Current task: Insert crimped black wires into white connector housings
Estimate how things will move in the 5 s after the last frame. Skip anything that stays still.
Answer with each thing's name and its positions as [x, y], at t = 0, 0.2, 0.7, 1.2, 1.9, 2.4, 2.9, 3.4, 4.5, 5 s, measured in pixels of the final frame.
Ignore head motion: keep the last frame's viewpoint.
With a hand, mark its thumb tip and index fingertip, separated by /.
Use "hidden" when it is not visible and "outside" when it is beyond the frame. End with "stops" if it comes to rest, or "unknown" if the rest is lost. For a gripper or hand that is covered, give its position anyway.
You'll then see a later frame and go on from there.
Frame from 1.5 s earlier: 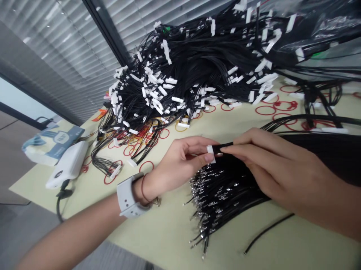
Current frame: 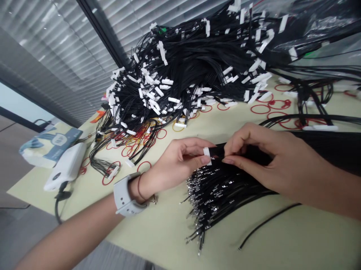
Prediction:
white connector with black wires: [207, 154] [207, 154] [209, 155] [211, 155] [209, 152] [209, 153] [209, 154] [209, 154] [212, 153] [200, 140]
left hand: [218, 158]/[217, 151] [218, 158]/[217, 151] [222, 160]/[219, 152] [226, 162]/[223, 151] [217, 155]/[219, 147] [218, 156]/[219, 148] [218, 159]/[220, 152] [219, 158]/[219, 152] [227, 158]/[222, 150] [210, 141]/[207, 135]
right hand: [226, 156]/[231, 155] [225, 156]/[229, 154] [227, 156]/[230, 158] [229, 154]/[229, 160] [227, 150]/[222, 146] [225, 151]/[223, 147] [227, 156]/[225, 161] [228, 154]/[228, 156] [229, 149]/[221, 153] [215, 107]/[216, 114]

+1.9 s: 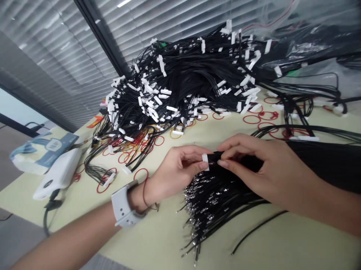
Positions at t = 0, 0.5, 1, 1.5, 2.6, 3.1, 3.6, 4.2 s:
white connector with black wires: [205, 160] [206, 161] [206, 162] [205, 162] [209, 162] [197, 148] [199, 144] [289, 55]
left hand: [213, 164]/[215, 156] [214, 165]/[215, 156] [214, 167]/[216, 160] [215, 166]/[215, 160] [222, 166]/[218, 159] [207, 150]/[204, 143] [204, 147]/[207, 136] unknown
right hand: [223, 159]/[218, 154] [221, 160]/[219, 155] [222, 164]/[221, 169] [223, 162]/[224, 165] [224, 158]/[217, 161] [211, 119]/[211, 125] [352, 201]/[353, 198] [283, 100]/[276, 106]

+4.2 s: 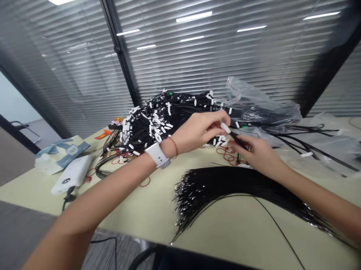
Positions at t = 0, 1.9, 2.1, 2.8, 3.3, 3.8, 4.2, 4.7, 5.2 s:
white connector with black wires: [225, 128] [255, 8] [284, 6] [196, 143] [194, 149] [187, 165] [191, 171] stops
left hand: [226, 130]/[229, 128] outside/[246, 13] outside [200, 142]/[198, 144] [197, 151]/[196, 151] [191, 166]/[188, 165] [195, 173]/[192, 172] [196, 174]/[194, 173] [197, 175]/[195, 173]
right hand: [228, 144]/[230, 146] [282, 169]/[279, 148] [283, 145]/[338, 93] [220, 160]/[224, 159] [200, 158]/[202, 161] [202, 188]/[203, 194] [207, 174]/[205, 177] [207, 174]/[208, 175] [209, 172]/[208, 176]

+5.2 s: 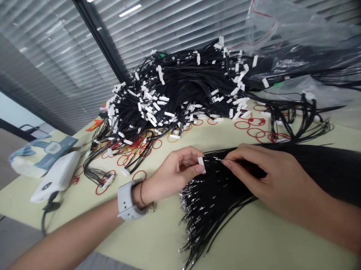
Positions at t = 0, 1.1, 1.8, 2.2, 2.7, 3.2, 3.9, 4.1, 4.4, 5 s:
white connector with black wires: [201, 164] [202, 164] [206, 168] [205, 165] [205, 165] [206, 166] [207, 168] [207, 168] [208, 172] [210, 174]
crimped black wire: [222, 160] [221, 169] [221, 168] [232, 160] [218, 167] [217, 170] stops
left hand: [209, 167]/[205, 164] [208, 167]/[205, 164] [214, 174]/[211, 170] [211, 168]/[208, 166] [212, 170]/[209, 165] [213, 172]/[210, 166] [215, 174]/[212, 168] [215, 174]/[212, 168] [219, 179]/[213, 170] [224, 184]/[214, 174]
right hand: [229, 162]/[226, 167] [230, 173]/[226, 172] [228, 168]/[226, 169] [239, 163]/[234, 165] [225, 168]/[225, 171] [224, 169]/[221, 172] [225, 165]/[222, 165] [225, 167]/[224, 166] [223, 168]/[223, 169] [226, 168]/[218, 166]

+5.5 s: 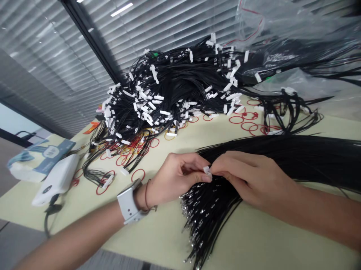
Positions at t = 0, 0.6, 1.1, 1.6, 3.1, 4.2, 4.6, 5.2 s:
white connector with black wires: [208, 171] [206, 163] [205, 162] [199, 159] [205, 166] [193, 158] [196, 158] [198, 163]
crimped black wire: [213, 171] [214, 161] hidden hidden hidden hidden hidden hidden
crimped black wire: hidden hidden hidden [219, 158] [213, 166] hidden hidden hidden
left hand: [220, 184]/[210, 176] [213, 170]/[211, 164] [210, 165]/[208, 159] [206, 163]/[205, 156] [212, 170]/[213, 155] [200, 157]/[202, 149] [202, 160]/[203, 150] [205, 164]/[206, 156]
right hand: [223, 168]/[214, 176] [222, 160]/[212, 158] [222, 159]/[219, 160] [229, 157]/[224, 153] [222, 160]/[216, 153] [222, 169]/[210, 176] [224, 159]/[216, 164] [222, 160]/[222, 167]

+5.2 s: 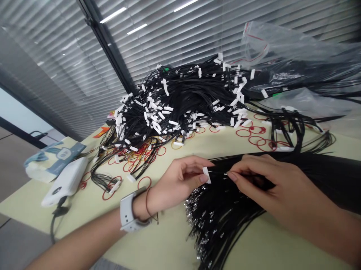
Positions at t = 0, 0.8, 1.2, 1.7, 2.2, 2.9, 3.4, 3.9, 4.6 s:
white connector with black wires: [206, 175] [211, 181] [209, 175] [202, 168] [206, 171] [210, 175] [211, 177] [213, 176] [204, 170]
crimped black wire: [227, 174] [228, 182] [237, 172] hidden hidden hidden hidden hidden hidden
crimped black wire: hidden hidden hidden hidden [229, 187] [224, 178] [222, 179] [221, 181] hidden
left hand: [213, 177]/[214, 168] [218, 182]/[220, 174] [217, 176]/[218, 168] [209, 168]/[210, 160] [213, 173]/[213, 163] [217, 178]/[218, 168] [219, 180]/[220, 170] [219, 180]/[222, 169] [211, 171]/[213, 162]
right hand: [231, 173]/[231, 180] [233, 180]/[236, 187] [228, 178]/[226, 174] [241, 188]/[227, 183] [236, 178]/[228, 180] [240, 184]/[227, 183] [231, 182]/[226, 182] [231, 186]/[225, 181] [235, 193]/[230, 194]

